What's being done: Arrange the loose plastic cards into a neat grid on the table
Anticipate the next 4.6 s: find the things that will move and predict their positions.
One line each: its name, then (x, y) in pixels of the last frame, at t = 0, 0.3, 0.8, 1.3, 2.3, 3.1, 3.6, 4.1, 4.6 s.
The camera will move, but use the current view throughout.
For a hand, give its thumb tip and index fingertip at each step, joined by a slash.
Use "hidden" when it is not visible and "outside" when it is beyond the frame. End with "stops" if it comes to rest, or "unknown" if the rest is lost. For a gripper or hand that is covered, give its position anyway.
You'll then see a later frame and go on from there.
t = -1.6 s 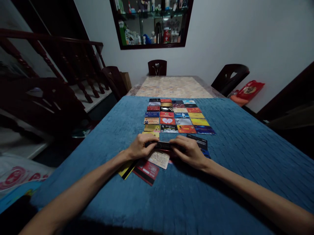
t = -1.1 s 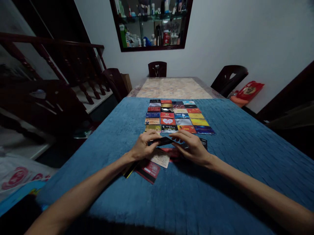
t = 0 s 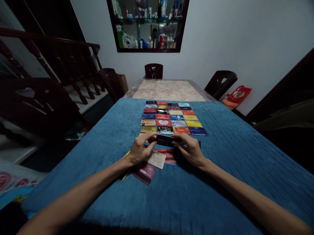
black card with white text: (199, 144) (199, 144) (199, 144) (199, 144) (199, 144) (188, 146) (182, 147) (184, 147) (186, 149)
left hand: (155, 142)/(159, 134) (155, 136)/(159, 129) (158, 136)/(161, 129) (160, 140)/(162, 137) (160, 141)/(160, 139) (163, 142)/(162, 140) (164, 141)/(163, 139) (183, 156)/(178, 149) (186, 161)/(180, 155)
right hand: (174, 142)/(171, 138) (173, 136)/(170, 134) (173, 135)/(170, 133) (171, 135)/(169, 134) (170, 136)/(170, 135) (172, 143)/(170, 137) (178, 138)/(175, 135) (188, 145)/(183, 138) (189, 146)/(185, 145)

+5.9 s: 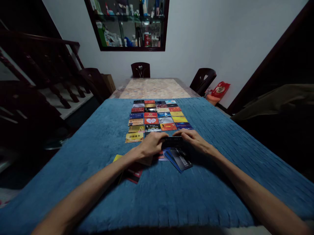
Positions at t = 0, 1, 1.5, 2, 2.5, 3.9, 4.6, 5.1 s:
black card with white text: (172, 142) (172, 135) (170, 134) (158, 124) (145, 105) (139, 100) stops
left hand: (163, 141)/(170, 142) (165, 142)/(166, 130) (163, 140)/(163, 130) (152, 130)/(154, 121) (140, 112)/(142, 105) (135, 104)/(136, 105) (135, 105)/(137, 105) (133, 102)/(135, 99)
right hand: (179, 135)/(172, 137) (178, 135)/(175, 129) (173, 140)/(170, 126) (165, 129)/(156, 118) (151, 111)/(145, 103) (144, 103)/(141, 102) (143, 104)/(140, 102) (143, 102)/(142, 99)

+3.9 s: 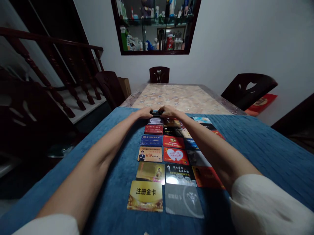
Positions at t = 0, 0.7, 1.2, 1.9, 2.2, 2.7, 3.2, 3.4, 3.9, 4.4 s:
beige card: outside outside outside outside outside outside outside outside outside (166, 218)
left hand: (151, 117)/(152, 117) (150, 118)/(153, 118) (149, 113)/(152, 110) (153, 123)/(153, 126) (155, 141)/(157, 145) (151, 202)/(161, 208) outside outside outside (150, 232)/(164, 220)
right hand: (163, 116)/(159, 114) (162, 118)/(158, 114) (162, 115)/(160, 111) (168, 121)/(173, 126) (169, 140)/(177, 146) (171, 226)/(176, 219) outside outside outside outside/(176, 232)

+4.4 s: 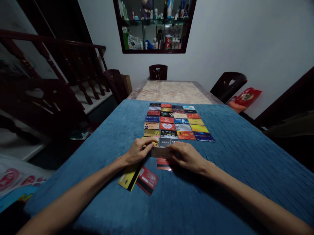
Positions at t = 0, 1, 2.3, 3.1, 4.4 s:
beige card: (160, 153) (162, 150) (182, 130) (183, 115) (181, 115)
left hand: (153, 145)/(159, 144) (153, 146)/(159, 144) (175, 134)/(180, 127) (178, 118)/(178, 117) (177, 116)/(177, 117)
right hand: (172, 154)/(165, 151) (170, 153)/(164, 145) (190, 135)/(183, 125) (187, 119)/(185, 117) (186, 117)/(185, 118)

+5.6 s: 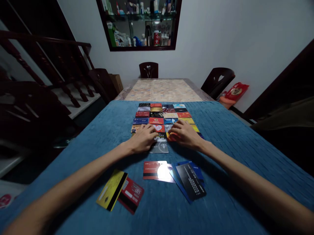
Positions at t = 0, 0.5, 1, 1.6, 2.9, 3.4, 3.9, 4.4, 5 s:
red card with black stripe: (156, 170) (156, 170) (155, 171) (154, 170) (153, 159) (153, 158) (152, 156) (153, 153) (147, 136)
left hand: (156, 141)/(158, 138) (150, 159)/(154, 155) (150, 183)/(154, 170) (149, 177)/(150, 172) (143, 160)/(152, 155) (142, 157)/(150, 155) (142, 156)/(151, 147) (144, 155)/(150, 143) (138, 141)/(145, 131)
right hand: (170, 135)/(168, 134) (166, 158)/(162, 156) (159, 185)/(160, 172) (160, 179)/(158, 172) (166, 159)/(159, 154) (162, 160)/(158, 152) (165, 157)/(157, 150) (163, 156)/(158, 144) (155, 143)/(150, 129)

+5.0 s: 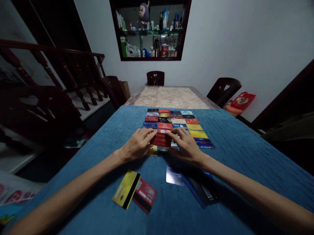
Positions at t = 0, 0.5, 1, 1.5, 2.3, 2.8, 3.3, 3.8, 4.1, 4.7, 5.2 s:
red card with black stripe: (161, 138) (153, 122) (152, 117) (152, 117) (152, 118) stops
yellow card with black stripe: (127, 189) (127, 189) (127, 189) (127, 189) (127, 189) (127, 189) (127, 189) (127, 189) (127, 189) (128, 189) (148, 171)
left hand: (151, 143)/(158, 134) (146, 125)/(151, 121) (146, 120)/(149, 118) (147, 121)/(150, 119) (147, 120)/(149, 121) (146, 121)/(149, 119) (142, 125)/(147, 123) (142, 136)/(147, 135) (143, 143)/(148, 142) (141, 149)/(146, 150) (146, 162)/(146, 165)
right hand: (167, 145)/(163, 132) (159, 126)/(158, 122) (157, 120)/(156, 119) (157, 120)/(157, 119) (156, 121)/(156, 120) (156, 120)/(156, 117) (156, 125)/(155, 123) (144, 154)/(142, 152) (137, 189)/(127, 179) (135, 195)/(129, 182) (150, 180)/(147, 167)

